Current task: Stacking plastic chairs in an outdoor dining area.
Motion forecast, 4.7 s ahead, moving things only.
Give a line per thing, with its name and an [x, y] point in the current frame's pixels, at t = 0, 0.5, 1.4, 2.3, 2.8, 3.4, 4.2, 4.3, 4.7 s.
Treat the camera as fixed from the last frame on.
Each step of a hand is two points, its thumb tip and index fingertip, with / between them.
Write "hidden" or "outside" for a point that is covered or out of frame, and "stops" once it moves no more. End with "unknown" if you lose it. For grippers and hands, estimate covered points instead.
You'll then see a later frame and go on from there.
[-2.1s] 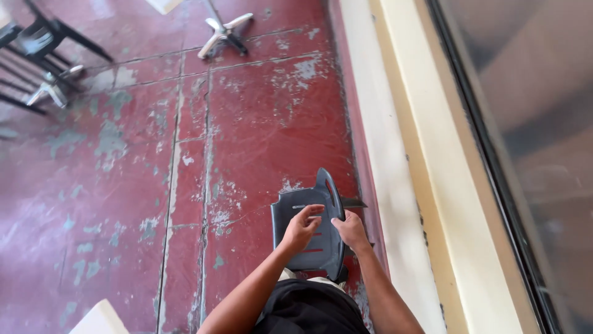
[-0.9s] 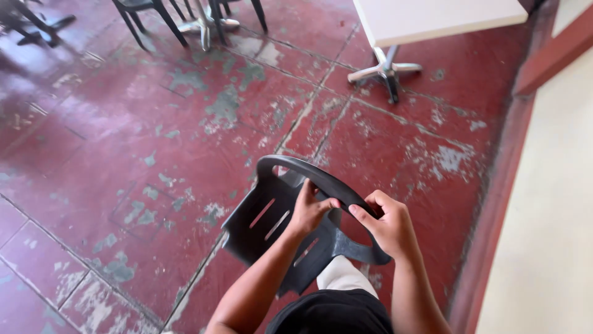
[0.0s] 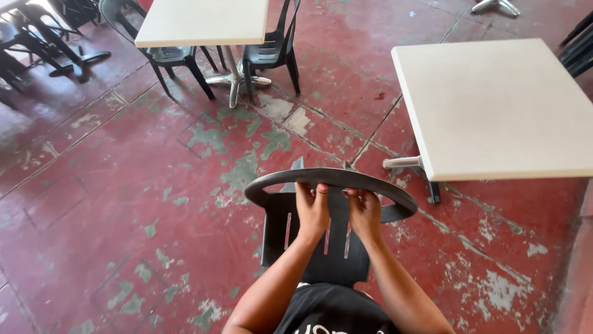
black plastic chair: [324, 221] [329, 122] outside outside outside outside outside outside outside
left hand: [324, 187]/[313, 175] [338, 76]/[330, 74] outside outside outside outside outside outside outside
right hand: [347, 188]/[344, 195] [356, 80]/[351, 88] outside outside outside outside outside outside outside

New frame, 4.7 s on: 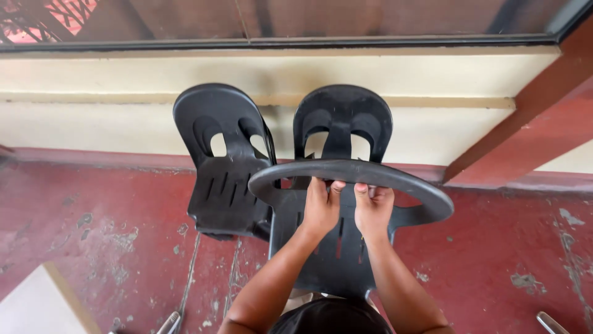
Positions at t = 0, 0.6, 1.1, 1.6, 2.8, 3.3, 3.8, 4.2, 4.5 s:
black plastic chair: [338, 227] [332, 174] stops
left hand: [341, 183]/[335, 174] [341, 128]/[337, 121] [342, 122]/[345, 118] [414, 214]/[419, 212] outside outside unknown
right hand: [356, 177]/[365, 197] [332, 115]/[340, 114] [363, 122]/[360, 123] [450, 232]/[446, 226] outside outside unknown

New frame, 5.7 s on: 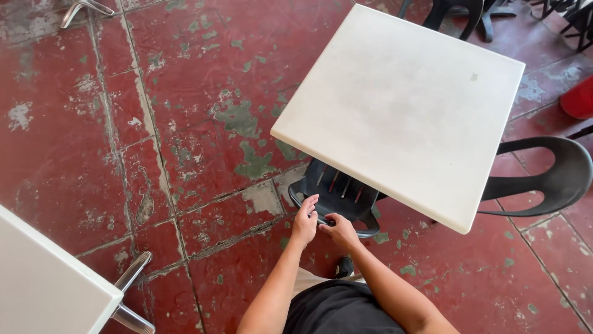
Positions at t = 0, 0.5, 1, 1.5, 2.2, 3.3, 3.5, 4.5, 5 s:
black plastic chair: [338, 197] [335, 196] [289, 224] outside outside outside outside hidden hidden
left hand: [314, 213]/[318, 194] [312, 216]/[305, 202] [306, 265]/[289, 255] outside outside outside outside unknown
right hand: [320, 228]/[325, 218] [326, 207]/[328, 203] [294, 256]/[289, 246] outside outside outside outside unknown

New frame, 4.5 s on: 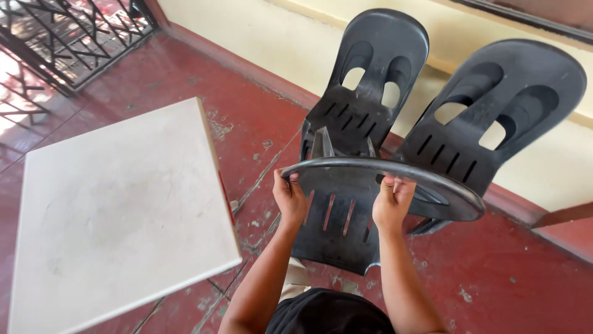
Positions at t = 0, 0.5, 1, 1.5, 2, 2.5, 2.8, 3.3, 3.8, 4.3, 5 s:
black plastic chair: [357, 204] [343, 113] [367, 62] [381, 37] [381, 37] [381, 37] [381, 37] [381, 37] hidden hidden hidden
left hand: [290, 172]/[293, 174] [297, 72]/[299, 78] [334, 19]/[331, 22] [383, 34]/[384, 25] [372, 32]/[377, 29] [394, 56]/[397, 59] [420, 109]/[421, 114] [404, 258]/[403, 263] outside outside unknown
right hand: [386, 179]/[389, 166] [374, 81]/[388, 75] [399, 22]/[409, 24] [396, 26]/[397, 27] [378, 29]/[375, 30] [411, 64]/[404, 64] [430, 128]/[426, 124] [398, 300]/[397, 288] outside outside unknown

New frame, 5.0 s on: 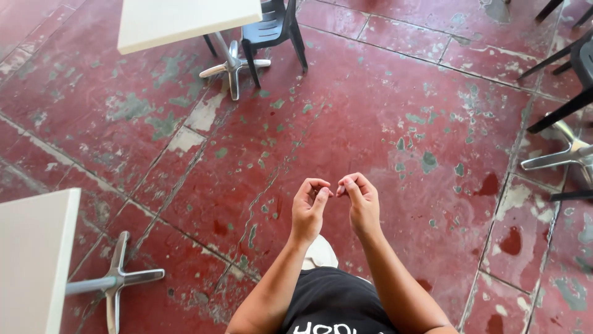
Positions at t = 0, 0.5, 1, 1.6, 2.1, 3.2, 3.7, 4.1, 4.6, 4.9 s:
black plastic chair: [272, 28] [272, 28] [272, 28] [272, 28] [272, 28] [308, 49] [324, 62] [318, 81] [312, 112] [310, 148]
left hand: [326, 190]/[330, 186] [338, 46]/[340, 43] outside outside outside outside [354, 54]/[349, 55] [339, 23]/[335, 36] [334, 9]/[325, 14] [356, 61]/[357, 60]
right hand: [347, 178]/[340, 184] [358, 39]/[353, 44] outside outside outside outside [352, 2]/outside [334, 33]/[331, 39] [319, 29]/[331, 40] [300, 118]/[308, 129]

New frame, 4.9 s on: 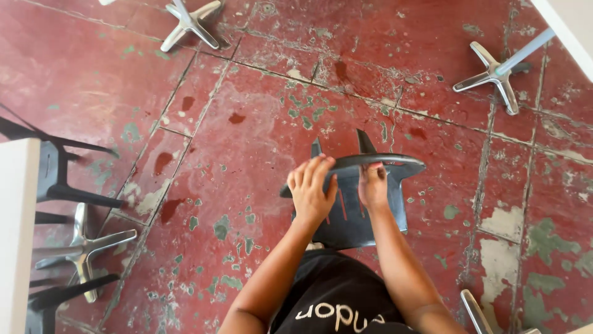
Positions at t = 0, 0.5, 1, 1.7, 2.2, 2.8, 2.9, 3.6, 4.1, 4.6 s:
black plastic chair: [354, 195] [355, 113] [366, 18] outside outside outside outside outside outside outside
left hand: [333, 174]/[334, 157] [340, 81]/[330, 54] outside outside outside outside outside outside outside outside
right hand: [379, 163]/[366, 157] [390, 61]/[383, 52] outside outside outside outside outside outside outside outside

